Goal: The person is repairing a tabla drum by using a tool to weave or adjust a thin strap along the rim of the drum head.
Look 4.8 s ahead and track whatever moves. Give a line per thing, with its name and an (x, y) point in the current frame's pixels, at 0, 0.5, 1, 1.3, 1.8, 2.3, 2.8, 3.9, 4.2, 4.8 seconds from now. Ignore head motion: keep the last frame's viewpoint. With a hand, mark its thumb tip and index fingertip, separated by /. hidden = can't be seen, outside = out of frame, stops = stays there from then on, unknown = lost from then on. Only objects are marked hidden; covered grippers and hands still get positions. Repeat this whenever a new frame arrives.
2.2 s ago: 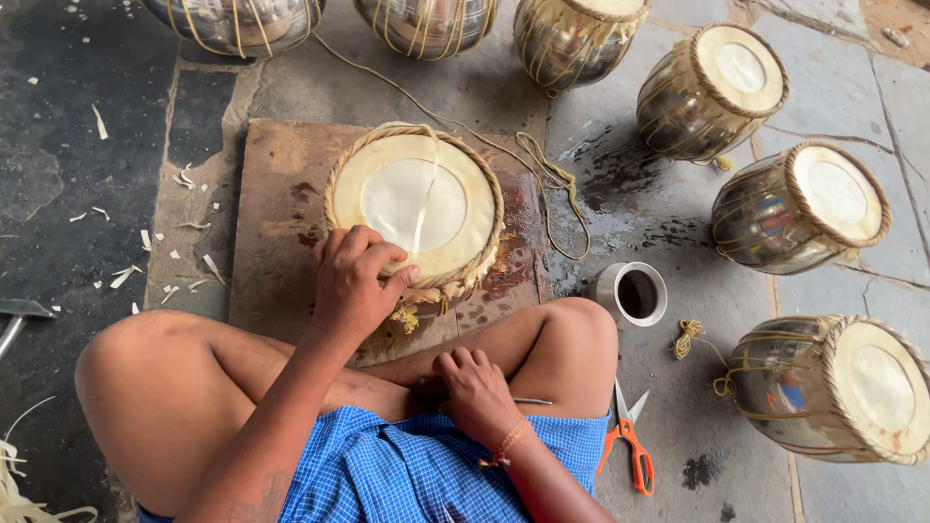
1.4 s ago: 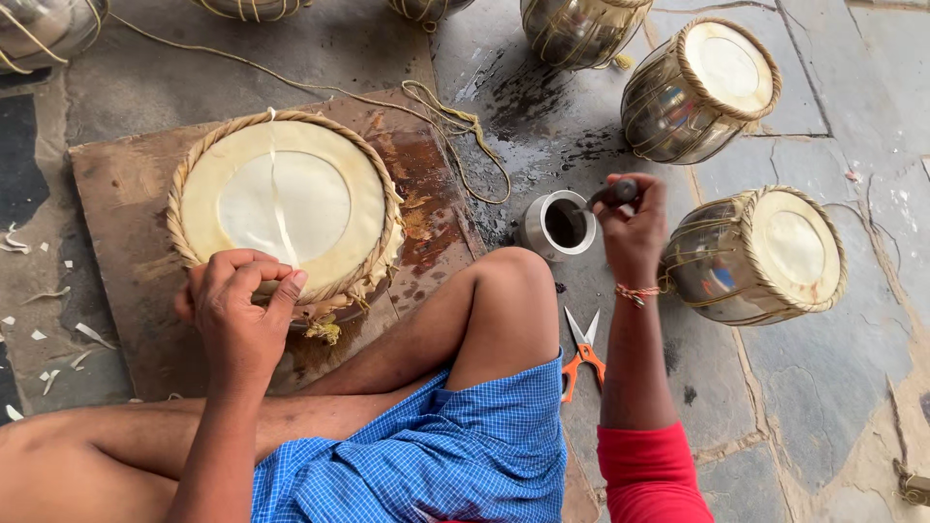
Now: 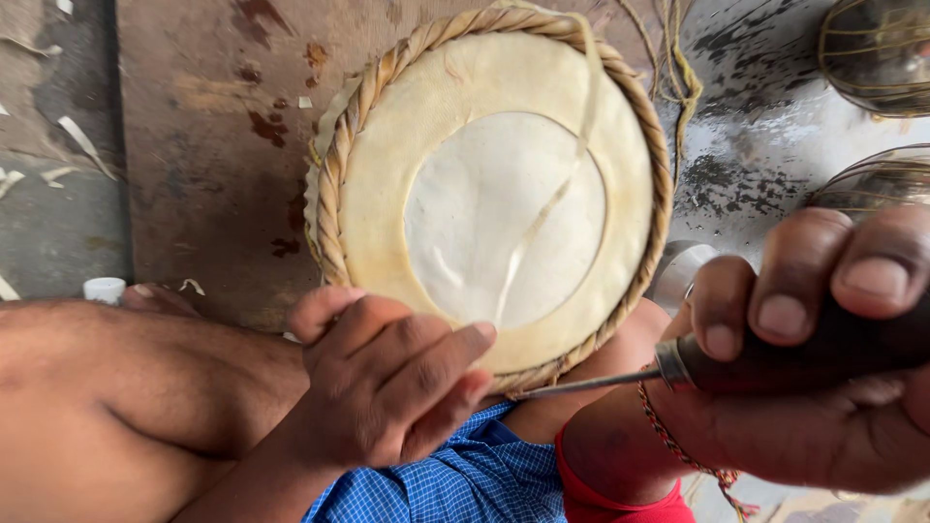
wooden-handled awl: (770, 356) (694, 338) (667, 330) (615, 329) (628, 341) (580, 447) (581, 329) stops
tabla drum with braided rim: (491, 203) (500, 193) (493, 193) (496, 193) (491, 206) (503, 261) (508, 248) stops
left hand: (485, 372)/(487, 322) (472, 369)/(493, 338) (478, 337)/(491, 285) (458, 327)/(478, 285) (461, 329)/(473, 294) (489, 377)/(494, 349) outside outside outside outside
right hand: (819, 354)/(836, 298) (804, 329)/(789, 298) (812, 317)/(767, 307) (853, 351)/(795, 344) (485, 293)/(520, 307) (764, 383)/(721, 418) (684, 365)/(675, 329) outside outside/(568, 504) (604, 472)/(585, 459)

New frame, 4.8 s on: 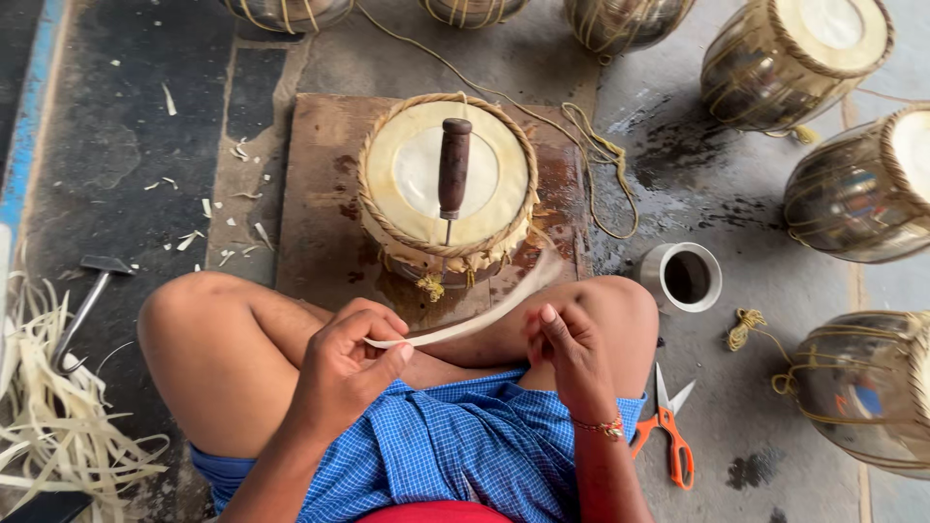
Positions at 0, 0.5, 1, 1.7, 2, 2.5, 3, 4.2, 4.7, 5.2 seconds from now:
wooden-handled awl: (453, 177) (453, 177) (453, 177) (453, 177) (453, 177) (453, 177) (453, 177) (453, 177) (433, 181) (436, 181)
thin pale rawhide strap: (472, 323) (456, 352) (714, 277) (664, 255) (715, 241) (476, 291) (485, 289) (410, 268) (412, 276) (344, 321)
left hand: (409, 349)/(401, 350) (428, 355)/(418, 347) (371, 328)/(372, 310) (375, 342)/(371, 326) (433, 329)/(430, 312) (469, 266)/(474, 266) (422, 338)/(418, 338) (402, 272)/(402, 265) (408, 280)/(411, 266) (422, 277)/(419, 271)
right hand: (543, 313)/(534, 315) (487, 373)/(478, 337) (722, 301)/(729, 281) (675, 257)/(670, 247) (709, 274)/(724, 258) (480, 313)/(504, 264) (556, 232)/(550, 241) (430, 127)/(454, 87) (419, 110)/(423, 102) (434, 118)/(432, 113)

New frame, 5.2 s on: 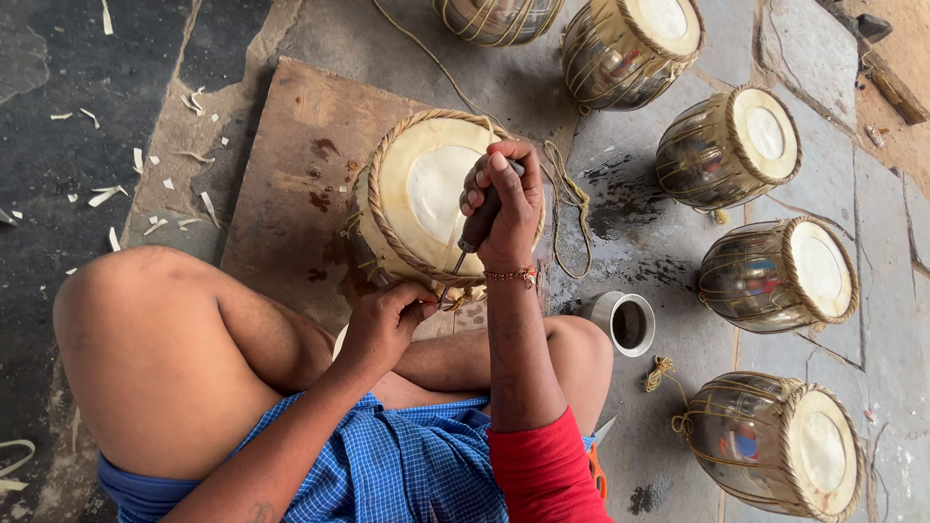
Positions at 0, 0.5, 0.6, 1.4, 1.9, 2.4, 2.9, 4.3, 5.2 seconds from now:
wooden-handled awl: (481, 218) (471, 211) (463, 213) (568, 243) (494, 312) stops
tabla drum with braided rim: (443, 200) (447, 194) (452, 195) (463, 197) (464, 204) (466, 202) stops
thin pale rawhide strap: (343, 337) (389, 295) (399, 287) (475, 219) (473, 223) (490, 235) (525, 240) (474, 245) (520, 208)
left hand: (434, 305)/(431, 297) (441, 295)/(466, 274) (449, 299)/(470, 277) (448, 282)/(466, 270) (440, 296)/(450, 242) (434, 293)/(448, 241) (440, 296)/(452, 244) (432, 300)/(418, 293) (447, 293)/(438, 289)
right hand: (499, 159)/(496, 153) (484, 159)/(488, 140) (483, 158)/(483, 138) (529, 222)/(539, 207) (454, 330)/(458, 311) (462, 253)/(479, 255) (475, 242)/(484, 244) (457, 252)/(470, 251) (476, 237)/(489, 238)

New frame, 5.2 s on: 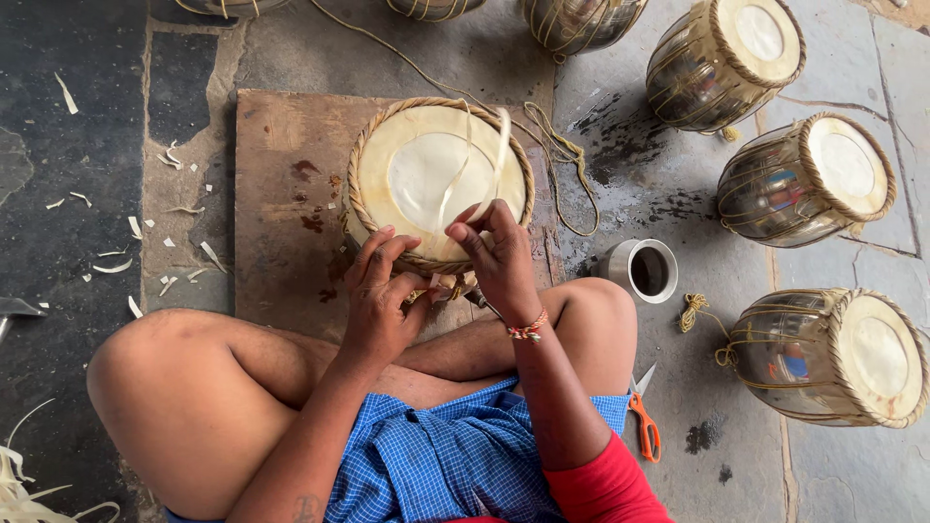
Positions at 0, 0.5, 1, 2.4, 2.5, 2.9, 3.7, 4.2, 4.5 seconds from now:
wooden-handled awl: (477, 299) (477, 299) (477, 299) (586, 217) (571, 213) (536, 207) (551, 247) (522, 234) (553, 294)
thin pale rawhide strap: (491, 189) (470, 194) (457, 176) stops
left hand: (437, 290)/(426, 288) (438, 287)/(425, 289) (430, 286)/(420, 284) (455, 294)/(458, 269) (458, 293)/(459, 267) (455, 287)/(457, 263) (456, 292)/(458, 263) (453, 280)/(456, 273) (457, 280)/(462, 273)
right hand: (452, 228)/(464, 227) (452, 233)/(465, 237) (528, 255)/(535, 250) (565, 211)/(636, 149) (577, 194)/(635, 152) (548, 193)/(592, 168) (539, 263)/(565, 237) (531, 243)/(525, 237) (557, 324)/(527, 278)

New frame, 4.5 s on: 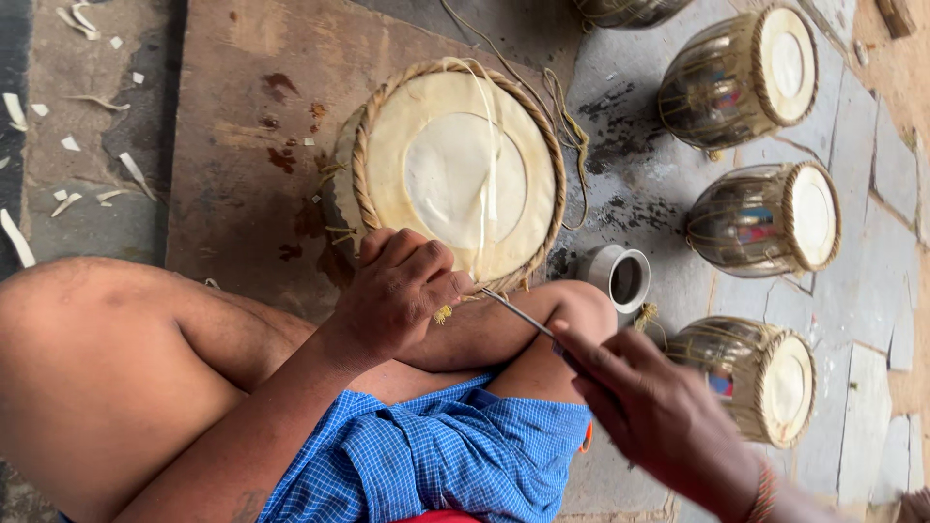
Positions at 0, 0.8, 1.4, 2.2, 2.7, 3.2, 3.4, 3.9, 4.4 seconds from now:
wooden-handled awl: (578, 356) (481, 382) (472, 411) (481, 417) stops
tabla drum with braided rim: (456, 177) (469, 192) (450, 206) stops
thin pale rawhide strap: (490, 163) (490, 163) (464, 173) (503, 208) (479, 405) (581, 353) (557, 335) (490, 269) (501, 237)
left hand: (453, 296)/(461, 290) (463, 299)/(467, 288) (458, 112)/(451, 109) (457, 223)/(457, 203) (512, 283)/(522, 275) (534, 322)/(565, 315) (531, 293)/(551, 293) (449, 236)/(484, 181) (460, 271)/(463, 195)
right hand: (570, 386)/(546, 325) (485, 385)/(477, 335) (464, 403)/(468, 347) (544, 222)/(542, 185) (550, 353)/(525, 338) (570, 355)/(525, 349) (566, 338)/(534, 342) (518, 358)/(496, 343) (518, 325)/(497, 303)

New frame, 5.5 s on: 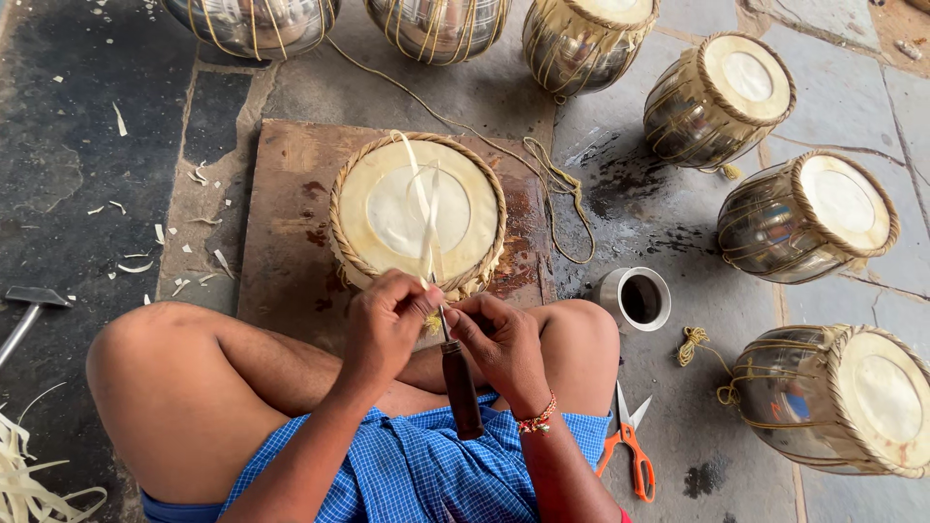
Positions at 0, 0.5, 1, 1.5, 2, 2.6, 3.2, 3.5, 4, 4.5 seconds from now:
wooden-handled awl: (459, 381) (454, 376) (448, 375) (446, 377) (447, 386) (421, 429) (457, 417) stops
thin pale rawhide strap: (426, 211) (402, 209) (401, 207) (403, 208) (415, 215) (426, 216) (433, 231) (439, 255) (484, 320) (443, 318)
left hand: (438, 289)/(426, 298) (409, 267)/(395, 275) (407, 267)/(391, 275) (416, 269)/(402, 277) (437, 290)/(425, 285) (441, 291)/(433, 282) (446, 296)/(438, 286) (444, 291)/(434, 285) (439, 289)/(432, 283) (435, 294)/(429, 286)
right hand: (453, 314)/(454, 316) (447, 374)/(447, 337) (441, 362)/(431, 335) (440, 361)/(430, 334) (430, 374)/(427, 347) (437, 430)/(414, 425) (454, 320)/(456, 299) (458, 321)/(463, 317) (585, 433)/(567, 427) (452, 315)/(456, 334)

